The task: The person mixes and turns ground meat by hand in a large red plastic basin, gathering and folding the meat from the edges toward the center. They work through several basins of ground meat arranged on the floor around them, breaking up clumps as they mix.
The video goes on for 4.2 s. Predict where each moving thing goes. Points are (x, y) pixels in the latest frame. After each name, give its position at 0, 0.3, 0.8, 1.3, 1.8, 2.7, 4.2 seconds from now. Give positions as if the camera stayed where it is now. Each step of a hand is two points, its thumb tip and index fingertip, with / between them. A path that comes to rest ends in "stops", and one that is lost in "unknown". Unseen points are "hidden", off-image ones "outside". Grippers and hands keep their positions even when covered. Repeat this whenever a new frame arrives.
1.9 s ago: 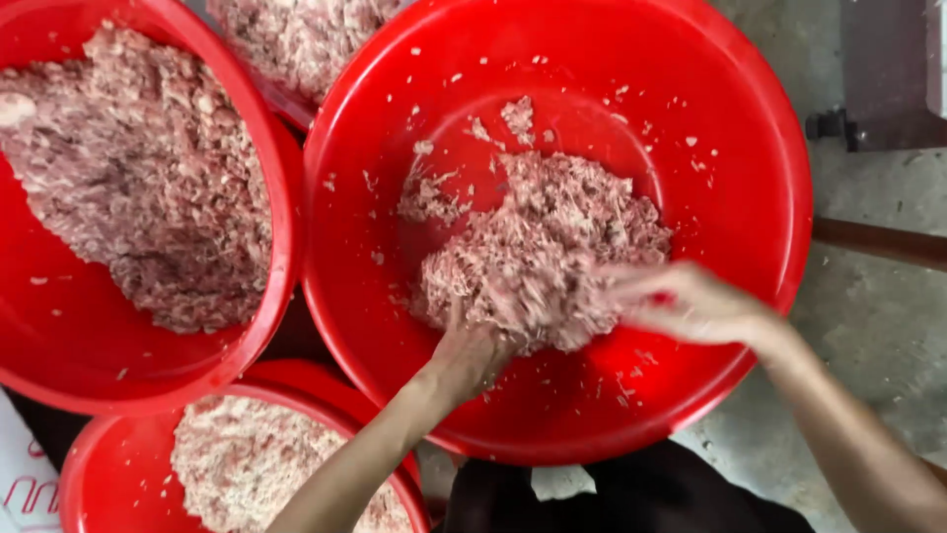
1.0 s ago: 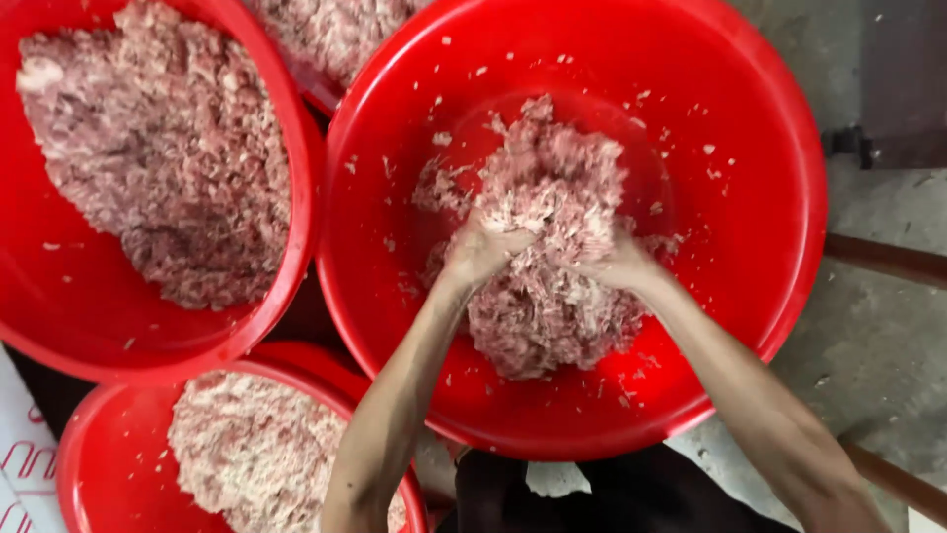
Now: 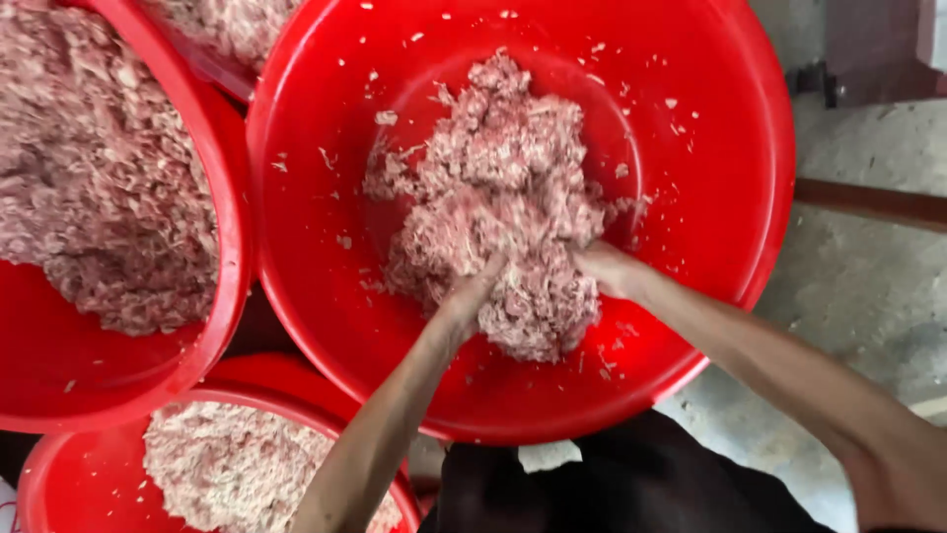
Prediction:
pink ground meat mound: (503, 215) (499, 186) (488, 165) (467, 162) (467, 156) (506, 252) (475, 179)
left hand: (498, 244)/(489, 264) (492, 214)/(480, 211) (486, 290)/(470, 250) (517, 225)/(501, 229) (424, 207)/(424, 202) (487, 288)/(480, 295) (458, 273)/(445, 281)
right hand: (558, 247)/(551, 238) (539, 189)/(539, 186) (574, 283)/(562, 238) (529, 229)/(530, 197) (560, 175)/(559, 84) (568, 274)/(557, 257) (526, 245)/(512, 206)

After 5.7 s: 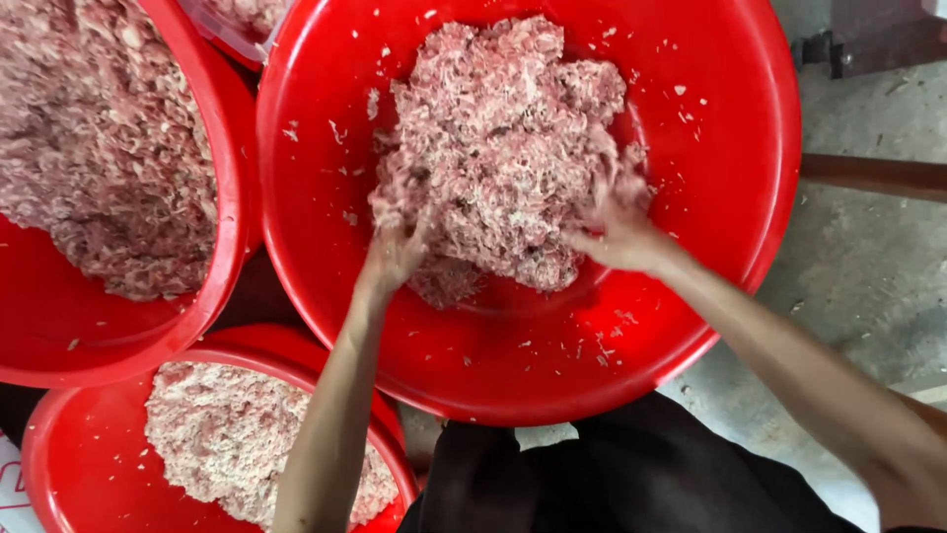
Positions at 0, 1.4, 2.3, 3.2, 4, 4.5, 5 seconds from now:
pink ground meat mound: (500, 155) (523, 167) (511, 203) (502, 166) (519, 195) (505, 201) (508, 210)
left hand: (442, 211)/(440, 209) (449, 103)/(432, 102) (482, 288)/(436, 230) (471, 193)/(469, 220) (471, 209)/(475, 196) (451, 307)/(446, 259) (520, 254)/(493, 258)
right hand: (559, 237)/(594, 172) (591, 94)/(618, 92) (605, 261)/(584, 211) (518, 189)/(520, 163) (518, 136)/(553, 113) (563, 311)/(541, 267) (553, 215)/(589, 200)

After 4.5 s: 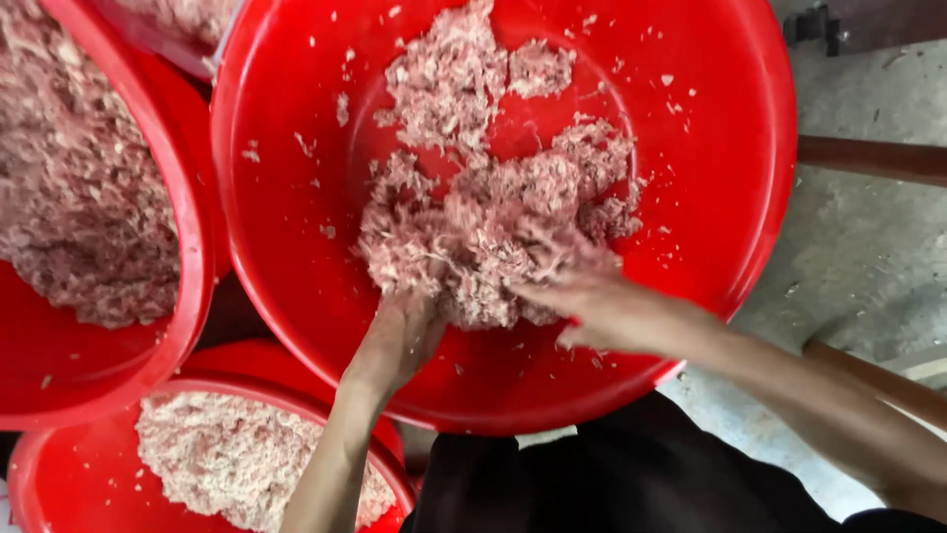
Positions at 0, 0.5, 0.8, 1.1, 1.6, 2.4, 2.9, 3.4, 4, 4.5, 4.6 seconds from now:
pink ground meat mound: (496, 215) (500, 217) (516, 205) (507, 176) (502, 171) (502, 165) (502, 167) (501, 174) (505, 198) (505, 237) (511, 242)
left hand: (441, 326)/(434, 278) (513, 265)/(487, 265) (496, 222)/(507, 226) (444, 232)/(448, 220) (466, 273)/(460, 247) (460, 243)/(449, 256) (426, 194)/(477, 190) (500, 233)/(495, 197) (398, 202)/(419, 212) (469, 152)/(482, 128) (493, 210)/(506, 186)
right hand: (557, 328)/(534, 282) (547, 225)/(586, 204) (520, 210)/(530, 180) (502, 248)/(513, 191) (535, 289)/(553, 259) (557, 221)/(560, 189) (540, 177)/(589, 130) (528, 194)/(516, 174) (589, 201)/(586, 176) (506, 145)/(538, 101) (524, 207)/(541, 153)

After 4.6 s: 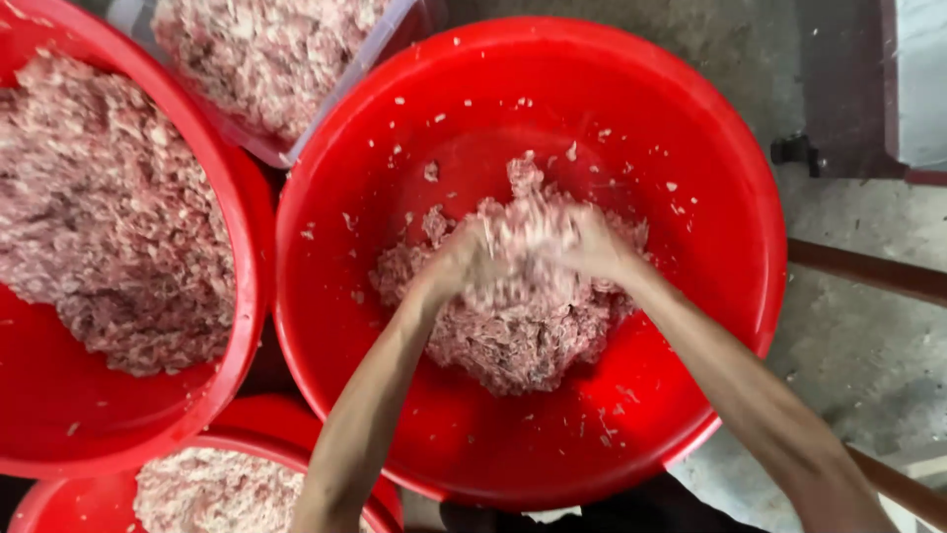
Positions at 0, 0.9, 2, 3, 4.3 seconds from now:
pink ground meat mound: (518, 281) (507, 266) (504, 231) (500, 234) (498, 220)
left hand: (504, 252)/(515, 231) (476, 289)/(519, 281) (515, 322)/(531, 299) (442, 280)/(435, 261) (523, 306)/(512, 296)
right hand: (530, 250)/(543, 205) (541, 280)/(535, 286) (540, 307)/(575, 274) (564, 215)/(592, 165) (550, 286)/(581, 256)

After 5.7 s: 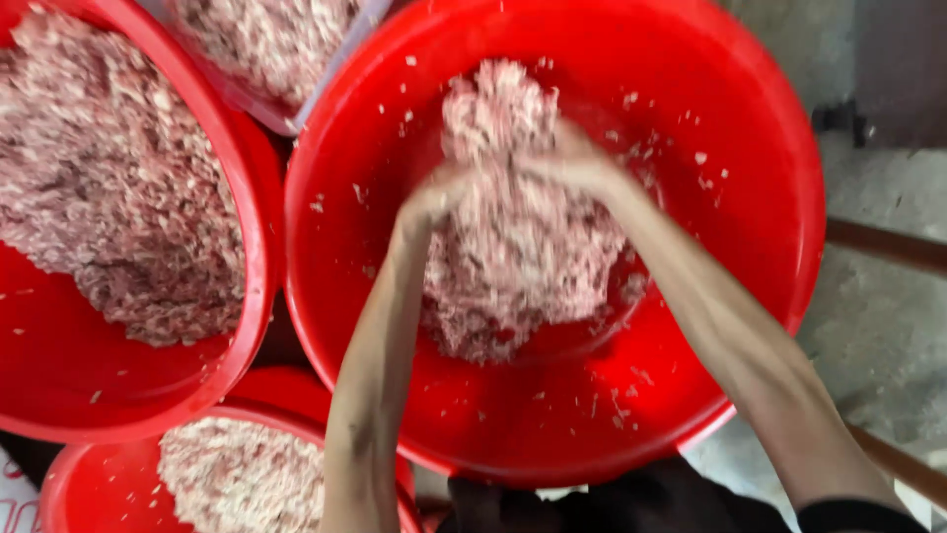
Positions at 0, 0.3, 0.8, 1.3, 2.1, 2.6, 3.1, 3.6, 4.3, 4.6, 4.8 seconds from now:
pink ground meat mound: (515, 222) (521, 253) (507, 239) (517, 213) (500, 196) (508, 201) (484, 177) (500, 185) (475, 177) (454, 185) (355, 269)
left hand: (444, 170)/(449, 157) (472, 277)/(503, 274) (464, 296)/(448, 291) (508, 220)/(486, 191) (426, 268)/(406, 268) (524, 257)/(523, 248) (451, 236)/(459, 214) (487, 242)/(487, 237) (478, 227)/(490, 225) (470, 264)/(484, 230) (437, 306)/(437, 266)
right hand: (512, 145)/(552, 105) (577, 291)/(586, 284) (607, 218)/(639, 190) (555, 217)/(574, 177) (594, 237)/(622, 187) (547, 244)/(544, 214) (526, 250)/(500, 160) (557, 261)/(574, 219) (554, 253)/(537, 181) (591, 265)/(575, 233) (561, 290)/(547, 259)

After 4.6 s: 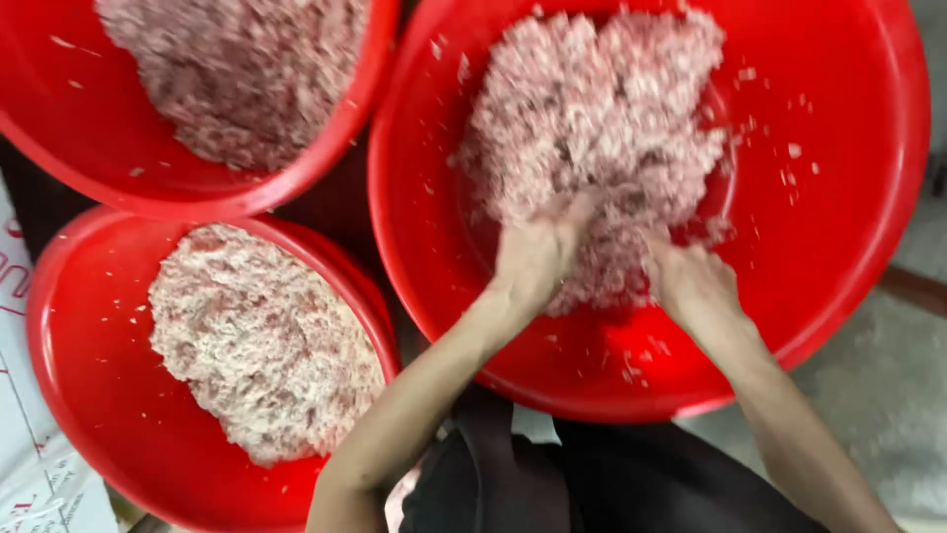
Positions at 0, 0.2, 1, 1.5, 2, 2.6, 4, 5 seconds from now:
pink ground meat mound: (592, 141) (534, 167) (340, 418) (340, 418) (340, 418) (340, 418) (615, 188) (566, 199)
pale fatty ground meat mound: (263, 343) (263, 343) (311, 346) (333, 379) (297, 364) (247, 372) (279, 373) (279, 373)
handful of pale ground meat: hidden hidden hidden hidden hidden (223, 373) (578, 138) (593, 181)
left hand: (553, 226)/(573, 200) (528, 249)/(549, 209) (200, 341)/(181, 341) (329, 389)/(317, 395) (252, 374)/(236, 362) (213, 395)/(202, 354) (556, 159)/(597, 131) (225, 16)/(204, 2)
right hand: (652, 261)/(644, 230) (639, 267)/(634, 237) (346, 308)/(332, 264) (364, 317)/(367, 259) (330, 353)/(303, 319) (252, 378)/(227, 340) (664, 203)/(652, 174) (623, 269)/(616, 252)

